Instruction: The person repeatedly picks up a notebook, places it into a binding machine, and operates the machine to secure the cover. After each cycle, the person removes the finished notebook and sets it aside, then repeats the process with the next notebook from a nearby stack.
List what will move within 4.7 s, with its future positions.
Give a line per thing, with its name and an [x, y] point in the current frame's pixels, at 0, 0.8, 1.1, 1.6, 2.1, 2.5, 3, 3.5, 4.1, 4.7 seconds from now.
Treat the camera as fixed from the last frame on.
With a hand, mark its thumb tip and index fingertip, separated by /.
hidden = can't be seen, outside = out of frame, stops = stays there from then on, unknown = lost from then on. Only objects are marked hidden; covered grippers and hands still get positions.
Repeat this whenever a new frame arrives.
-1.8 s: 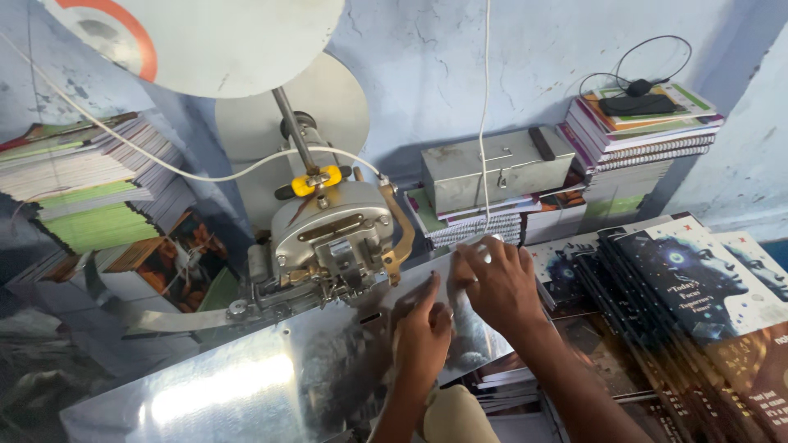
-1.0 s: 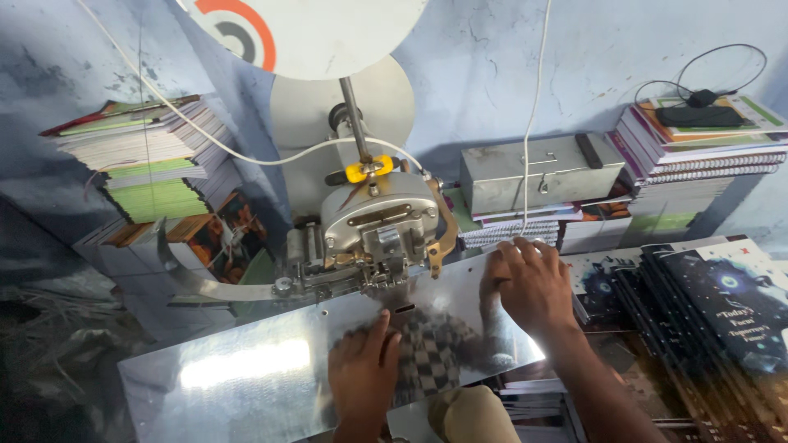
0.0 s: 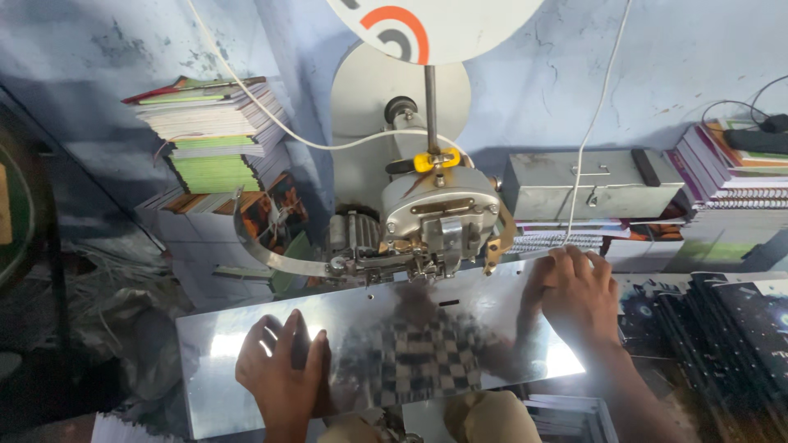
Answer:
left hand: [322, 340]/[293, 316] [317, 336]/[291, 311] [315, 337]/[289, 311] [306, 340]/[285, 315] [299, 344]/[283, 317] [294, 352]/[282, 321] [273, 377]/[255, 336] [58, 412]/[15, 376] outside outside
right hand: [555, 289]/[558, 249] [478, 319]/[489, 283] [426, 341]/[424, 311] [362, 329]/[347, 298] [321, 327]/[313, 279] [300, 320]/[321, 280] [304, 321]/[327, 279] [305, 321]/[329, 283] [310, 320]/[334, 281] [311, 320]/[337, 282]

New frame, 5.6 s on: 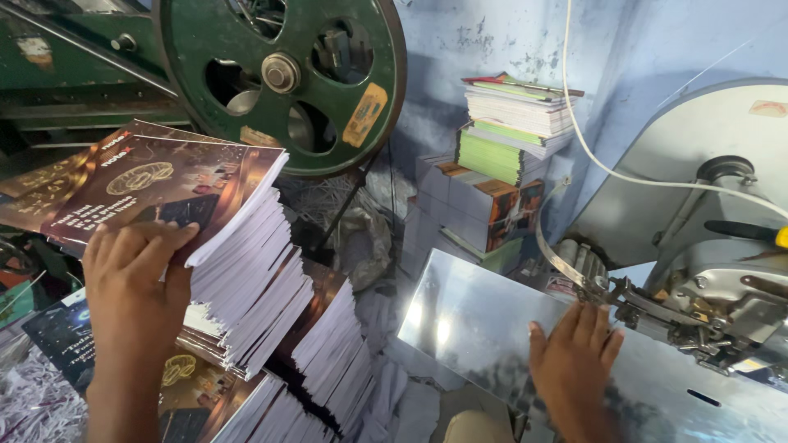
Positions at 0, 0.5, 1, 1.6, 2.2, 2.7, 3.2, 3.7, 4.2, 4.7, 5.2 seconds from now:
brown noteX notebook: [162, 191] [152, 199] [193, 208] [231, 226] [406, 274] [485, 315] [556, 346] [586, 357] [594, 359] [596, 364] [586, 368]
left hand: [183, 263]/[188, 231] [206, 275]/[220, 245] [273, 303]/[277, 270] [297, 323]/[298, 293] [393, 359]/[384, 315] [457, 366]/[452, 328] [524, 309]/[535, 275] [589, 320]/[602, 288] [594, 323]/[607, 298] [592, 331]/[597, 312] [506, 298]/[493, 290]
right hand: [534, 326]/[580, 303] [418, 288]/[444, 267] [309, 269]/[281, 290] [334, 291]/[329, 271] [469, 334]/[462, 316] [545, 381]/[533, 360] [611, 411]/[601, 391] [641, 429]/[637, 412] [649, 427]/[641, 406] [653, 428]/[647, 398] [656, 434]/[649, 406]

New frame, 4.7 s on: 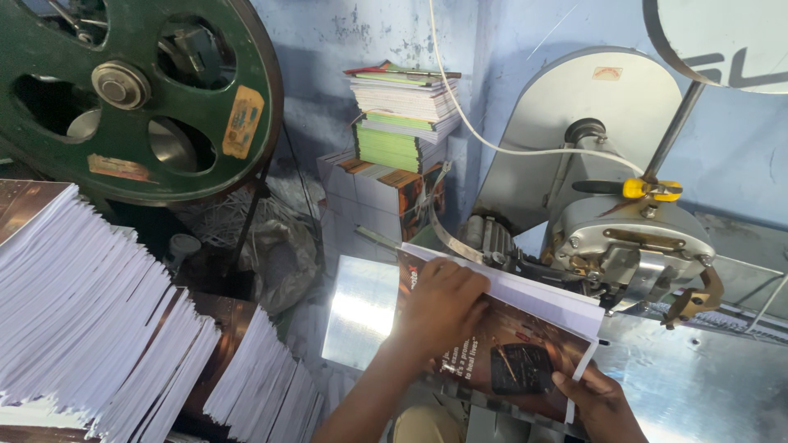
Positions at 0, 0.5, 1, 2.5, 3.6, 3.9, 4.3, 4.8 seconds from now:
brown noteX notebook: [496, 335] [489, 340] [491, 334] [423, 349] [323, 315] [312, 311] [341, 303] [363, 307]
left hand: [485, 305]/[486, 287] [407, 288]/[396, 282] [406, 341]/[412, 327] [341, 358]/[344, 343] [155, 369]/[221, 321] [159, 391]/[199, 330] [257, 330]/[251, 305] [292, 280]/[286, 269]
right hand: [559, 378]/[553, 351] [563, 382]/[556, 357] [565, 379]/[553, 357] [522, 416]/[514, 377] [406, 386]/[395, 372] [393, 365]/[382, 343] [414, 337]/[405, 322] [433, 306]/[427, 298]

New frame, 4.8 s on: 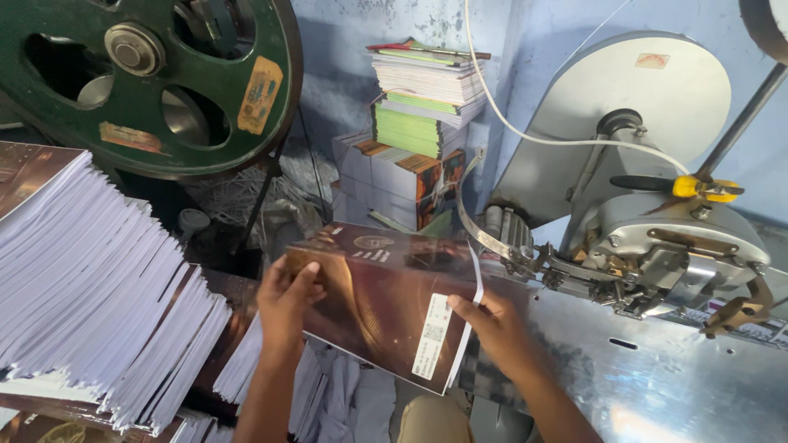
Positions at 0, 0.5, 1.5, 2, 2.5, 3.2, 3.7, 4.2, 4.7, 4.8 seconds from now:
brown noteX notebook: [382, 302] [411, 310] [447, 331] [479, 342] [511, 351] [536, 354] [545, 358] [545, 360] [550, 359] [556, 362]
left hand: [310, 269]/[303, 257] [347, 252]/[337, 245] [393, 268]/[368, 270] [421, 276]/[398, 280] [446, 283]/[423, 289] [472, 287]/[448, 293] [482, 290]/[458, 296] [480, 291]/[456, 298] [486, 295]/[476, 282] [486, 300]/[479, 281]
right hand: [455, 304]/[448, 296] [477, 292]/[482, 285] [520, 311]/[542, 335] [554, 321]/[579, 346] [590, 328]/[616, 360] [625, 339]/[675, 325] [638, 346]/[658, 311] [638, 347]/[660, 313] [642, 348]/[664, 312] [647, 350]/[667, 314]

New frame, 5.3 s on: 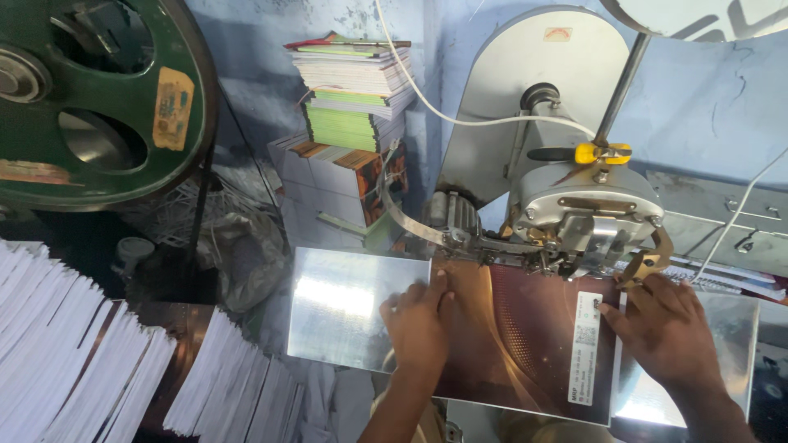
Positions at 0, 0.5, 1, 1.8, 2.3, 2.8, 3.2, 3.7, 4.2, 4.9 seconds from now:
brown noteX notebook: [523, 340] [543, 343] [560, 345] [567, 348] [572, 348] [589, 351] [605, 354] [620, 360] [630, 361] [636, 362]
left hand: [448, 294]/[441, 273] [467, 299]/[460, 277] [484, 300]/[475, 280] [488, 304]/[481, 282] [493, 304]/[485, 281] [511, 307]/[502, 284] [524, 312]/[515, 286] [539, 318]/[528, 290] [548, 319]/[535, 289] [552, 324]/[539, 292]
right hand: [609, 316]/[623, 280] [630, 320]/[649, 282] [646, 320]/[662, 282] [652, 322]/[668, 283] [647, 313]/[668, 278] [588, 313]/[601, 274] [572, 315]/[584, 277] [583, 319]/[594, 276] [592, 321]/[603, 275] [599, 323]/[609, 278]

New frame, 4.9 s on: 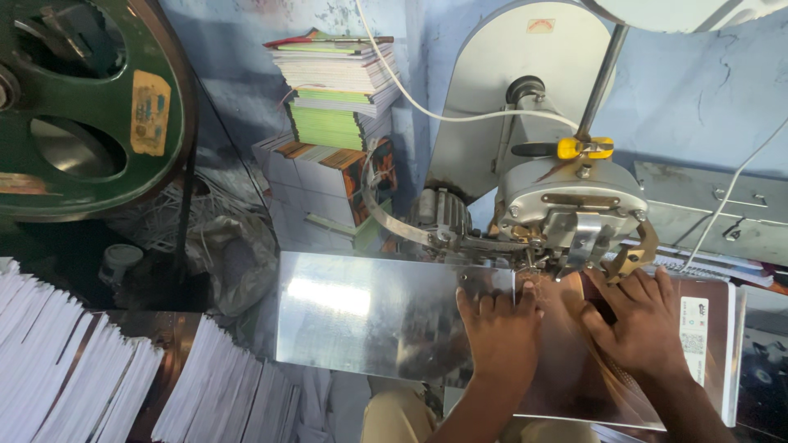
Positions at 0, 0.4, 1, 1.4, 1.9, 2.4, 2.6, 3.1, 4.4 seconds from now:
brown noteX notebook: [622, 351] [623, 351] [628, 346] [629, 346] [639, 350] [666, 352] [680, 353] [722, 352] outside
left hand: [539, 316]/[526, 285] [540, 318]/[528, 285] [546, 324]/[535, 283] [550, 329]/[538, 284] [559, 339]/[534, 292] [567, 340]/[525, 297] [566, 339]/[527, 298] [561, 342]/[531, 307] [564, 341]/[537, 313]
right hand: [586, 312]/[594, 268] [589, 310]/[593, 267] [626, 314]/[615, 274] [643, 325]/[619, 265] [658, 325]/[645, 266] [689, 312]/[681, 273] [702, 310]/[698, 274] [762, 306]/[771, 296] outside

